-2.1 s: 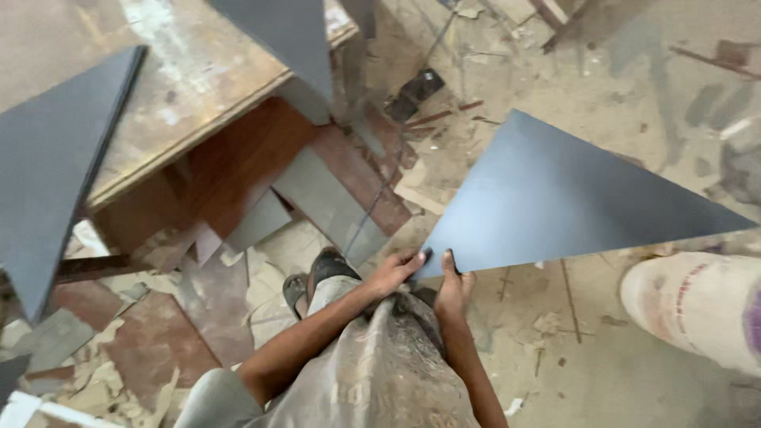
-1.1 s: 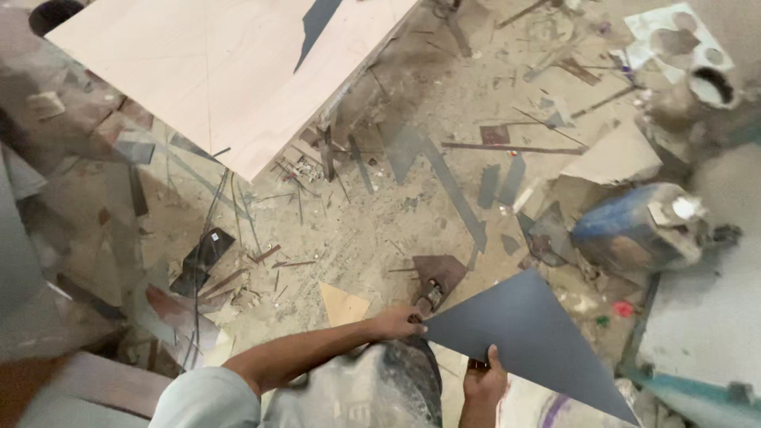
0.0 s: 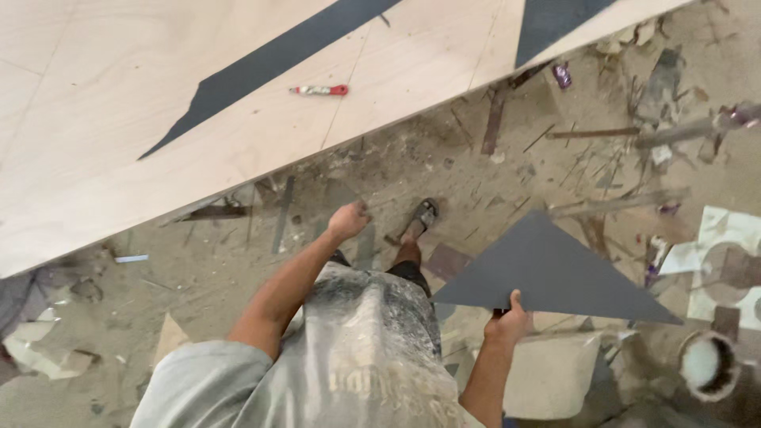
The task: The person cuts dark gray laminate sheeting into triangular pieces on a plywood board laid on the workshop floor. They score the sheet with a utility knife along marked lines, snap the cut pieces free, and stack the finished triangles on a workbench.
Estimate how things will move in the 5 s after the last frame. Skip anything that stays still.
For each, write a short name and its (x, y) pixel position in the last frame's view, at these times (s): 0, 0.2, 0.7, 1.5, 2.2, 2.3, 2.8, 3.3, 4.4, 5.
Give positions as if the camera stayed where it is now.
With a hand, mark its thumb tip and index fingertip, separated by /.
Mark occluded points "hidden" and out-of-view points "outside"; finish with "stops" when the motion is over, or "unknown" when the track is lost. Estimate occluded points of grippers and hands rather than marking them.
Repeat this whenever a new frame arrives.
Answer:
dark gray laminate triangle: (551, 276) (569, 163) outside outside outside outside (548, 5) (529, 21) (496, 83) (492, 80)
dark gray laminate sheet with long strip: (553, 19) (553, 19) (553, 19) (553, 19) (553, 19) (553, 19) (553, 19) (553, 19) (492, 62) (496, 45)
red and white utility knife: (319, 90) (319, 90) (319, 90) (322, 66) (569, 49) (582, 64) (640, 65) (611, 20) (576, 91) (574, 95)
left hand: (376, 214)/(369, 206) (374, 184)/(365, 182) (326, 78)/(300, 90) (324, 67)/(319, 83) (527, 74)/(504, 57) (525, 83)/(493, 61) (520, 76)/(492, 65) (486, 87)/(465, 82) (436, 135)/(421, 108) (433, 111)/(406, 109)
right hand: (515, 285)/(526, 279) (550, 179)/(557, 174) (541, 54)/(543, 59) (499, 4)/(498, 19) (564, 26)/(557, 31) (575, 43)/(571, 49) (629, 47)/(627, 52) (593, 13)/(589, 16) (563, 87)/(568, 80) (569, 72)/(568, 79)

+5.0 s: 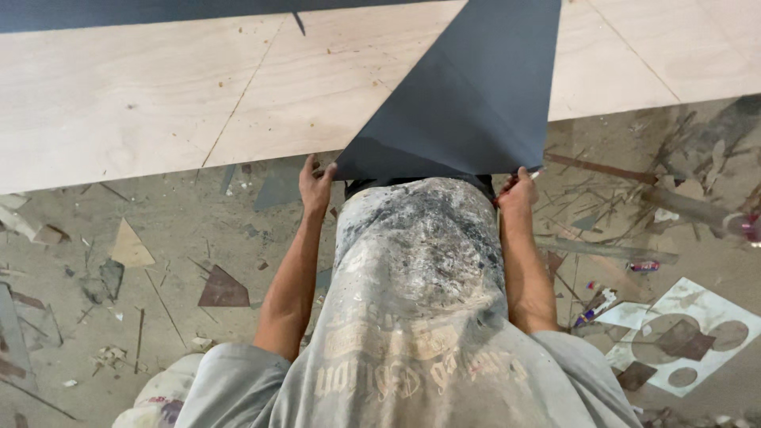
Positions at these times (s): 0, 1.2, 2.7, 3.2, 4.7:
dark gray laminate triangle: (428, 133) (429, 134) (428, 115) (436, 112) (436, 115)
dark gray laminate sheet with long strip: (505, 42) (499, 41) (510, 20) (520, 20) (520, 23)
red and white utility knife: (518, 182) (514, 183) (522, 160) stops
left hand: (341, 155)/(316, 140) (335, 161)/(330, 156) (331, 143)/(322, 140) (332, 146)/(323, 142) (331, 146)/(328, 144)
right hand: (528, 149)/(523, 158) (522, 145)/(517, 153) (527, 122)/(526, 130) stops

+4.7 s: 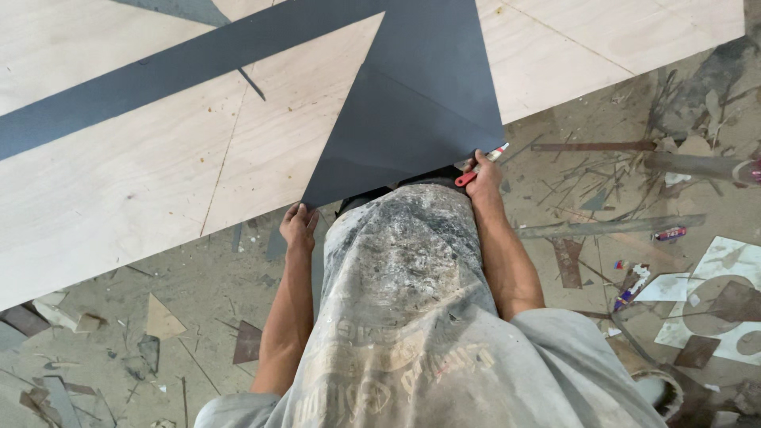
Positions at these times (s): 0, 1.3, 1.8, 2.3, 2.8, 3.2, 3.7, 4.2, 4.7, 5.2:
dark gray laminate triangle: (390, 139) (390, 139) (390, 138) (389, 137) (385, 134) (385, 136) (388, 133) (389, 139) (385, 137) (377, 118)
dark gray laminate sheet with long strip: (435, 42) (434, 44) (431, 43) (431, 43) (423, 32) (424, 30) (427, 34) (429, 39) (423, 37) (414, 8)
red and white utility knife: (482, 165) (481, 166) (482, 165) (481, 164) (479, 162) (479, 161) (481, 162) (481, 163) (478, 163) (475, 141)
left hand: (302, 189)/(300, 187) (301, 191)/(301, 189) (301, 193)/(302, 190) (301, 194)/(299, 190) (296, 193)/(294, 189) (297, 190)/(293, 187) (300, 191)/(298, 187) (300, 189)/(298, 185) (299, 192)/(293, 186) (287, 173)/(281, 166)
right hand: (477, 130)/(479, 133) (480, 131)/(482, 135) (480, 130)/(482, 136) (479, 130)/(482, 133) (473, 127)/(475, 134) (474, 127)/(477, 130) (477, 126)/(479, 133) (479, 131)/(486, 132) (475, 127)/(478, 132) (470, 104)/(473, 111)

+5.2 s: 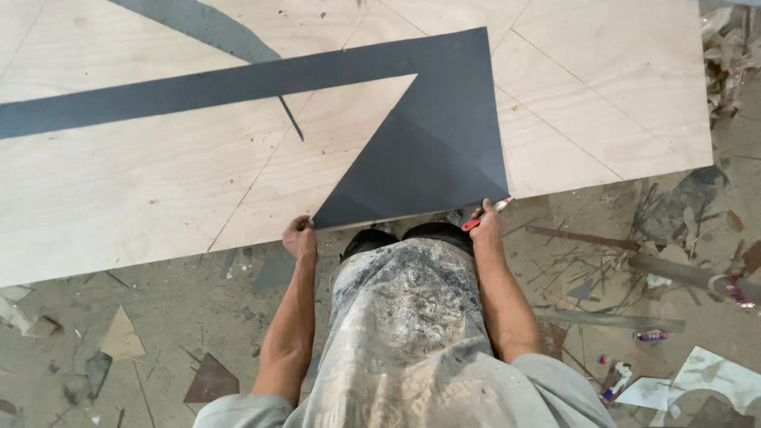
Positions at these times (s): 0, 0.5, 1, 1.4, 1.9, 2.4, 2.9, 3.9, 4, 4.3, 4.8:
dark gray laminate triangle: (404, 177) (404, 163) (404, 166) (402, 168) (403, 167) (403, 169) (398, 167) (398, 166) (393, 166) (397, 170) (387, 168)
dark gray laminate sheet with long strip: (453, 97) (453, 87) (452, 95) (451, 102) (452, 97) (451, 80) (448, 72) (449, 71) (448, 70) (451, 70) (448, 61)
red and white utility knife: (487, 214) (489, 204) (507, 198) (510, 198) (509, 199) (511, 187) (515, 180) (513, 180) (513, 181) (510, 184) (486, 152)
left hand: (312, 210)/(308, 203) (309, 201)/(310, 193) (309, 205)/(307, 199) (307, 209)/(305, 202) (309, 211)/(307, 204) (311, 201)/(309, 197) (307, 203)/(307, 196) (327, 203)/(310, 192) (388, 193)/(368, 171) (438, 162)/(397, 125) (439, 169)/(397, 129)
right hand: (487, 181)/(489, 188) (486, 174)/(488, 182) (499, 177)/(501, 183) (499, 181)/(499, 189) (497, 182)/(498, 191) (493, 179)/(504, 187) (494, 177)/(508, 179) (493, 180)/(507, 183) (492, 180)/(506, 183) (493, 184)/(506, 186) (481, 156)/(485, 164)

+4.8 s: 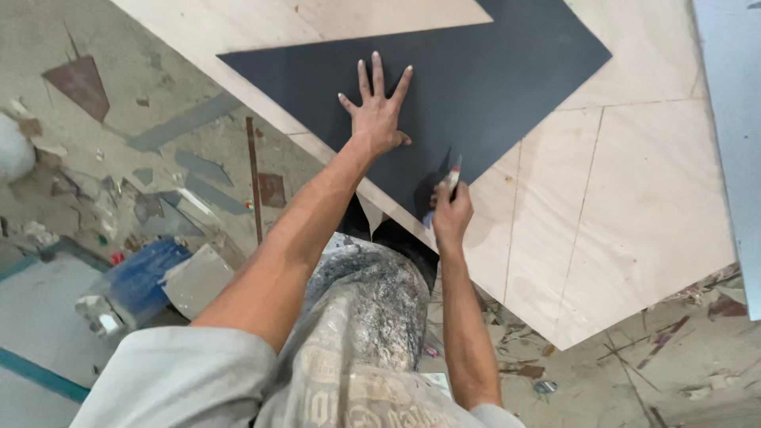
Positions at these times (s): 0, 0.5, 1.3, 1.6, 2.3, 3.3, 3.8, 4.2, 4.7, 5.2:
red and white utility knife: (453, 181) (437, 62) (438, 67) (438, 71) (442, 134) (434, 166) (438, 166) (439, 156) (442, 171) (440, 166)
left hand: (406, 147)/(410, 68) (411, 150)/(415, 71) (414, 155)/(416, 76) (414, 156)/(415, 76) (409, 151)/(414, 70) (411, 159)/(416, 82) (410, 151)/(413, 72) (414, 171)/(417, 118) (410, 164)/(426, 120) (414, 167)/(426, 119)
right hand: (444, 180)/(441, 188) (432, 64)/(440, 80) (431, 72)/(441, 89) (432, 76)/(444, 91) (437, 134)/(444, 148) (427, 164)/(438, 177) (425, 169)/(441, 182) (427, 159)/(442, 169) (436, 171)/(442, 183) (434, 171)/(441, 184)

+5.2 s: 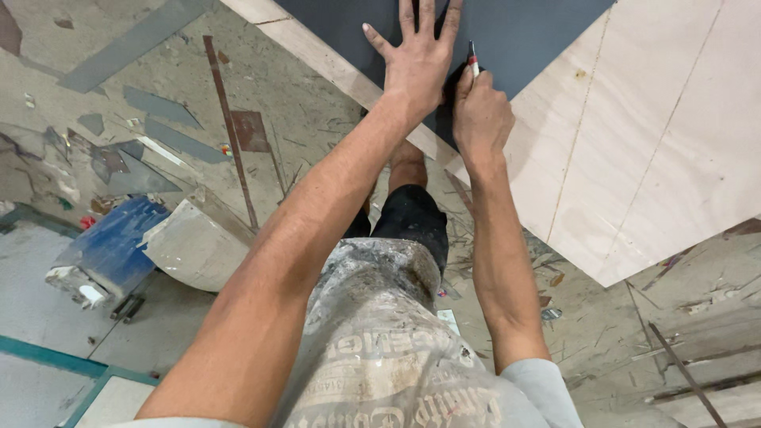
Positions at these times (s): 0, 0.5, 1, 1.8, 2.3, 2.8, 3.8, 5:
dark gray laminate triangle: (375, 26) (375, 26) (375, 26) (375, 26) (375, 26) (375, 26) (375, 26) outside
dark gray laminate sheet with long strip: (537, 19) (537, 19) (537, 19) (537, 19) (537, 19) (537, 19) (537, 19) outside
red and white utility knife: (473, 65) (472, 71) (463, 160) (468, 120) (489, 93) outside (485, 174) (572, 62)
left hand: (436, 71)/outside (430, 85)/(453, 1) (435, 97)/outside (431, 88)/(452, 5) (434, 97)/outside (436, 100)/outside (433, 100)/outside (435, 83)/outside
right hand: (467, 72)/(473, 91) (465, 77)/(477, 94) (460, 162)/(468, 164) (462, 124)/(475, 136) (479, 94)/(482, 115) outside/(475, 19) (476, 174)/(489, 181) (568, 33)/(559, 41)

